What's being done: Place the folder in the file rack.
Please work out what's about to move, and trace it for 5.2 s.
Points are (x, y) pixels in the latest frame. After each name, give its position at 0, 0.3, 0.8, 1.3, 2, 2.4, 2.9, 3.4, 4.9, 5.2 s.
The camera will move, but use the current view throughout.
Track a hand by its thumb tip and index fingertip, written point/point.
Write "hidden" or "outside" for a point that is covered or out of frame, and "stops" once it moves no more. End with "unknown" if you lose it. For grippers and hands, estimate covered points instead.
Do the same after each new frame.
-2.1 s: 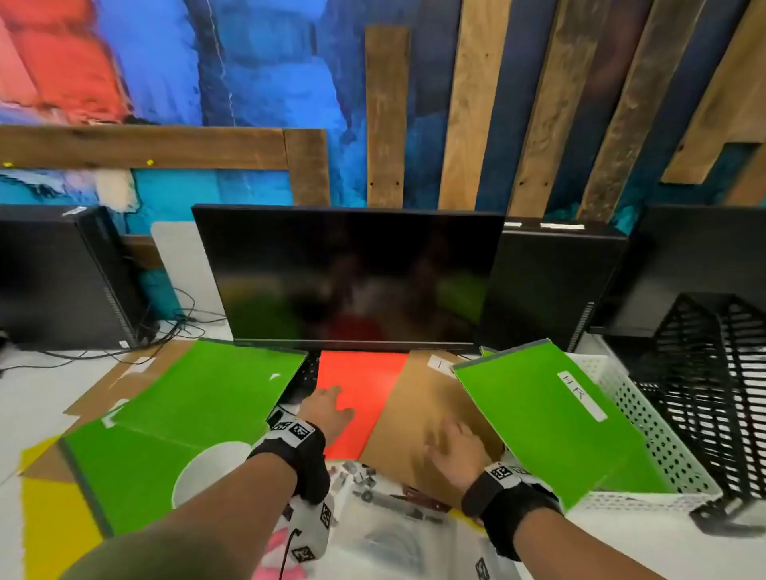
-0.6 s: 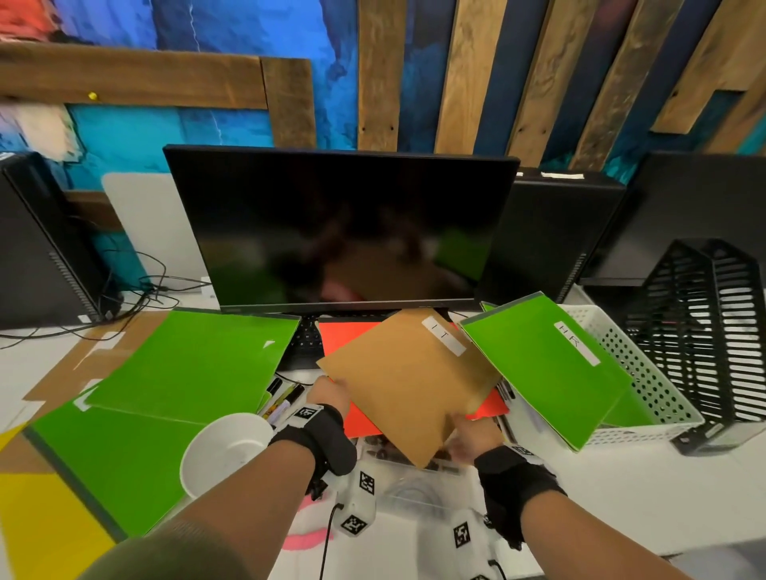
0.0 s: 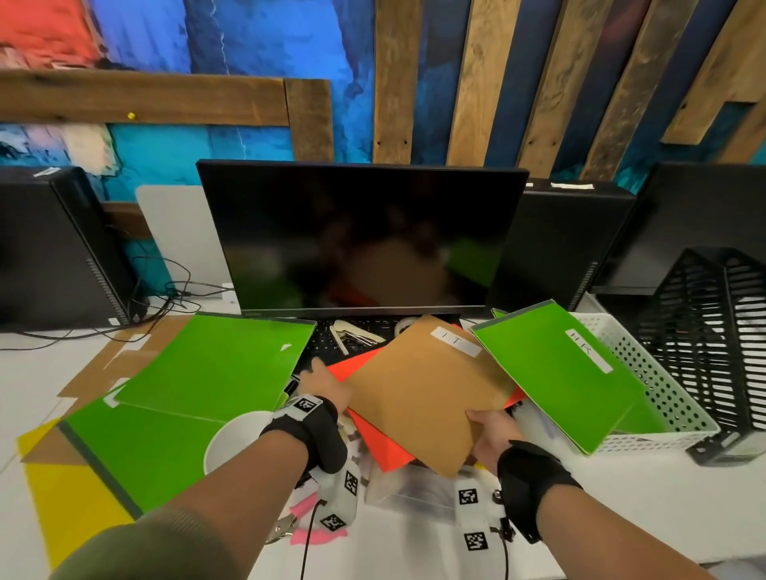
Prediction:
kraft IT folder stacked with red folder: (425, 392) (433, 410) (408, 408) (436, 377) (642, 359) outside outside outside outside outside
left hand: (348, 390)/(318, 366) (374, 385)/(349, 373) (360, 404)/(347, 404) (368, 361)/(358, 349) (577, 337)/(545, 317) (675, 330)/(640, 314) (736, 352)/(709, 324) (735, 344)/(738, 311) (674, 355)/(671, 325) (612, 340)/(609, 318)
right hand: (464, 415)/(462, 400) (481, 428)/(475, 411) (455, 408)/(448, 390) (490, 382)/(477, 368) (715, 372)/(701, 358) outside outside outside outside outside

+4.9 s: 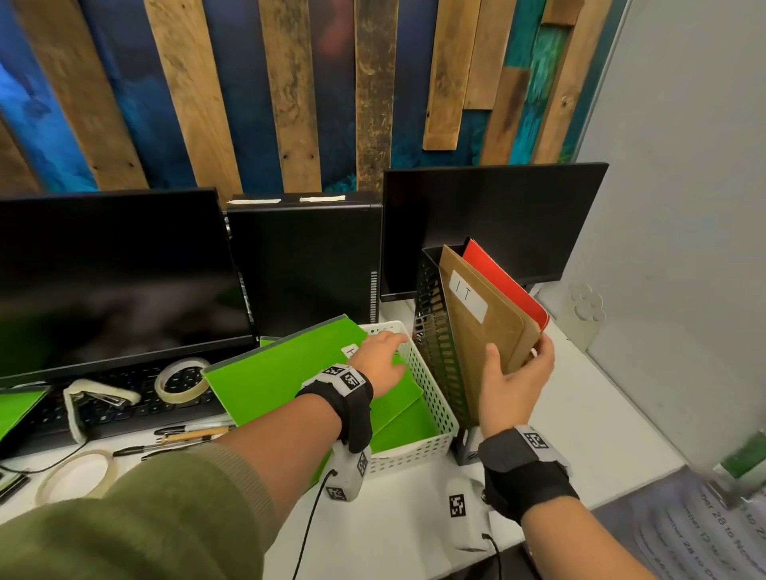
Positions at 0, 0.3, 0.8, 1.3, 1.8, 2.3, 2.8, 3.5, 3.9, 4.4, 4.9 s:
pair of green folders labeled H.R: (309, 377) (309, 377) (310, 398) (317, 399) (319, 399) (311, 408) (320, 394) (383, 371) (508, 325) (710, 196) (697, 176)
left hand: (402, 362)/(406, 331) (350, 356)/(354, 331) (272, 358)/(257, 342) (285, 368)/(272, 337) (288, 366)/(275, 336) (281, 378)/(259, 363) (286, 379)/(283, 358) (330, 352)/(315, 355) (403, 344)/(390, 322) (485, 318)/(482, 280) (513, 318)/(532, 290)
right hand: (493, 343)/(539, 329) (493, 317)/(548, 293) (363, 413)/(383, 410) (335, 418)/(373, 421) (346, 433)/(394, 421) (358, 427)/(346, 417) (376, 411)/(367, 403) (425, 408)/(430, 378) (552, 359)/(562, 329) (725, 255)/(759, 229) (684, 240)/(717, 211)

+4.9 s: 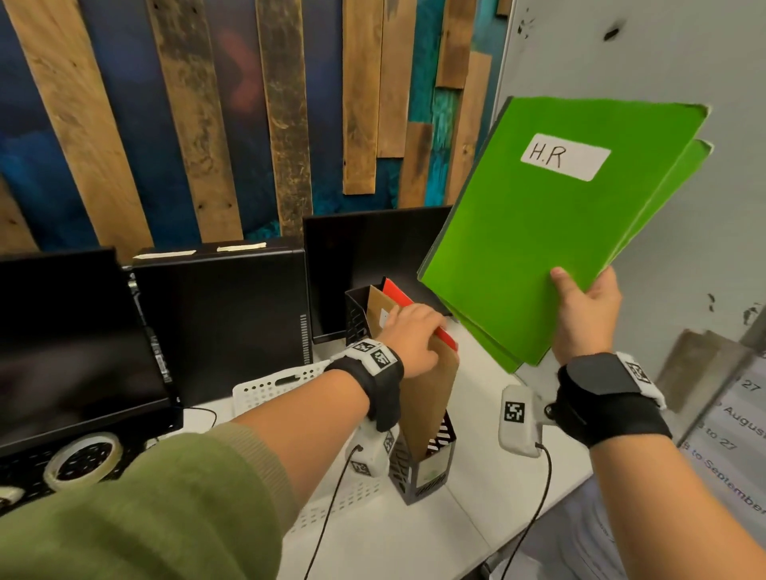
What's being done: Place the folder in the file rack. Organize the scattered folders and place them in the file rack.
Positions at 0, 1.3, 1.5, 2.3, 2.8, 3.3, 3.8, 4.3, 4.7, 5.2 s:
kraft IT folder stacked with red folder: (421, 371) (397, 378) (398, 378) (404, 373) (403, 369) (387, 374) (397, 370) (397, 370) (397, 370) hidden
pair of green folders labeled H.R: (551, 221) (458, 281) (437, 323) (439, 332) (441, 353) (432, 369) (448, 365) (448, 365) (448, 365) hidden
left hand: (430, 351)/(445, 323) (377, 352)/(393, 308) (376, 353)/(392, 308) (379, 352)/(399, 305) (376, 345)/(392, 299) (377, 345)/(381, 295) (359, 374)/(365, 345) (271, 446)/(281, 426) (132, 534)/(145, 509) outside
right hand: (553, 272)/(570, 248) (460, 330)/(477, 308) (452, 364)/(452, 350) (453, 391)/(453, 409) (436, 414)/(441, 412) (433, 418)/(440, 430) (441, 383)/(472, 359) (323, 435)/(315, 434) (203, 516)/(190, 521) outside

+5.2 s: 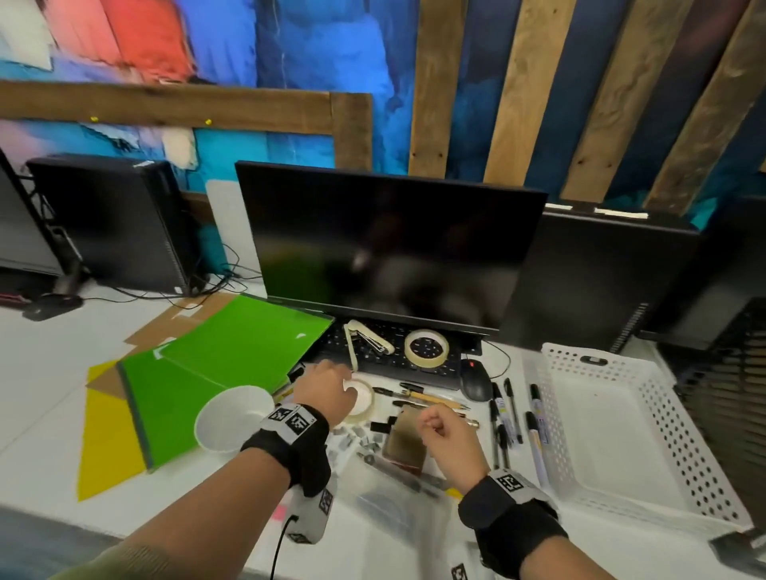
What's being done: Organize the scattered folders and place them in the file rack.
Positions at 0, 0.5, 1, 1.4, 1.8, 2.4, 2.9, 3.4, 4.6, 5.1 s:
green HR folder with gray spine: (174, 401) (174, 401) (174, 401) (188, 398) (184, 393) (182, 359) (178, 362) (165, 333) (164, 290) (248, 287)
green folder with small white mark: (249, 343) (249, 343) (249, 343) (249, 343) (249, 343) (250, 324) (256, 320) (250, 299) (374, 345) (418, 361)
left hand: (350, 384)/(349, 372) (284, 391)/(260, 379) (234, 371)/(221, 373) (196, 398)/(136, 389) (168, 403)/(127, 398) (141, 363)/(128, 354) (125, 362)/(117, 352) (105, 332)/(97, 327) (107, 305)/(97, 286) (180, 292)/(178, 270)
right hand: (421, 426)/(416, 427) (338, 391)/(331, 391) (304, 377)/(297, 373) (279, 370)/(281, 358) (287, 362)/(284, 355) (272, 348)/(274, 340) (278, 352)/(276, 344) (297, 302)/(287, 300) (433, 345)/(444, 344) (509, 363)/(485, 348)

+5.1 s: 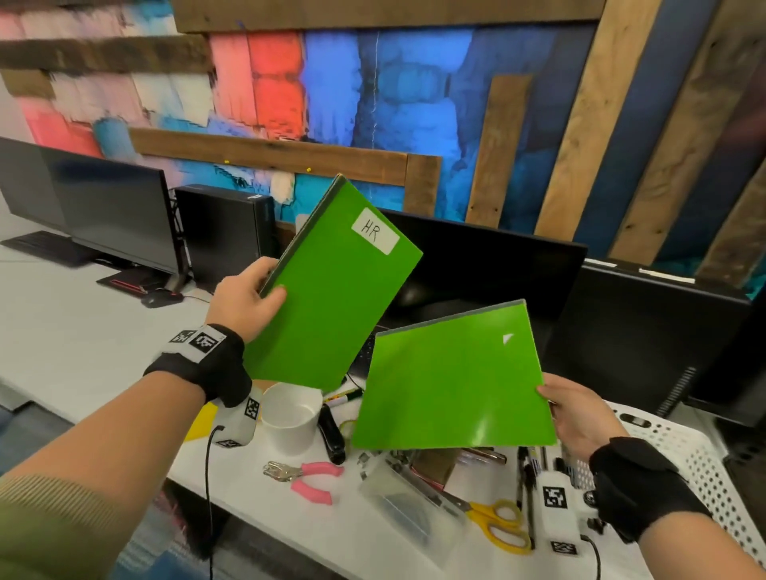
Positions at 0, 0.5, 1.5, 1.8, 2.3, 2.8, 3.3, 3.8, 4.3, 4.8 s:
green HR folder with gray spine: (329, 291) (457, 383) (523, 430) (518, 413) (576, 463) outside outside outside outside outside
green folder with small white mark: (455, 383) (547, 419) (538, 444) (528, 427) (582, 471) outside outside outside outside outside
left hand: (284, 285)/(285, 270) (406, 327)/(396, 334) (450, 372)/(449, 368) (452, 383)/(451, 359) (502, 406)/(502, 377) (660, 460)/(650, 434) outside outside outside outside
right hand: (538, 391)/(517, 375) (599, 397)/(575, 387) (581, 452)/(570, 432) (583, 434)/(578, 414) (640, 490)/(637, 467) outside outside outside outside outside

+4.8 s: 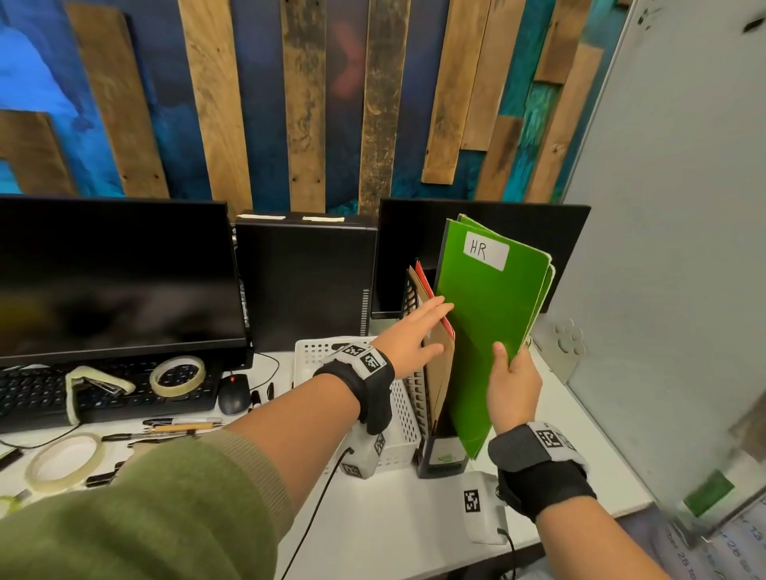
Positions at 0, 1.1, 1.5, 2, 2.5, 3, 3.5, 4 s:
pair of green folders labeled H.R: hidden (545, 331) (501, 349) (501, 349) (501, 349) (501, 349) (480, 345) (492, 341)
green HR folder with gray spine: (485, 329) (486, 307) (466, 315) (467, 310) (477, 311) (471, 342) (471, 345) (478, 343)
green folder with small white mark: (494, 329) (502, 307) (493, 351) hidden hidden hidden (475, 345) (485, 342)
left hand: (441, 344)/(450, 302) (444, 342)/(451, 300) (445, 340)/(453, 300) (445, 341)/(453, 299) (444, 339)/(451, 298) (447, 340)/(452, 294) (437, 339)/(440, 307) (307, 389)/(311, 387)
right hand: (501, 341)/(488, 348) (492, 365)/(500, 400) (476, 398)/(474, 410) (491, 322)/(506, 310) (500, 346)/(501, 368) (497, 330)/(523, 298) (488, 317)/(490, 302) (362, 389)/(356, 391)

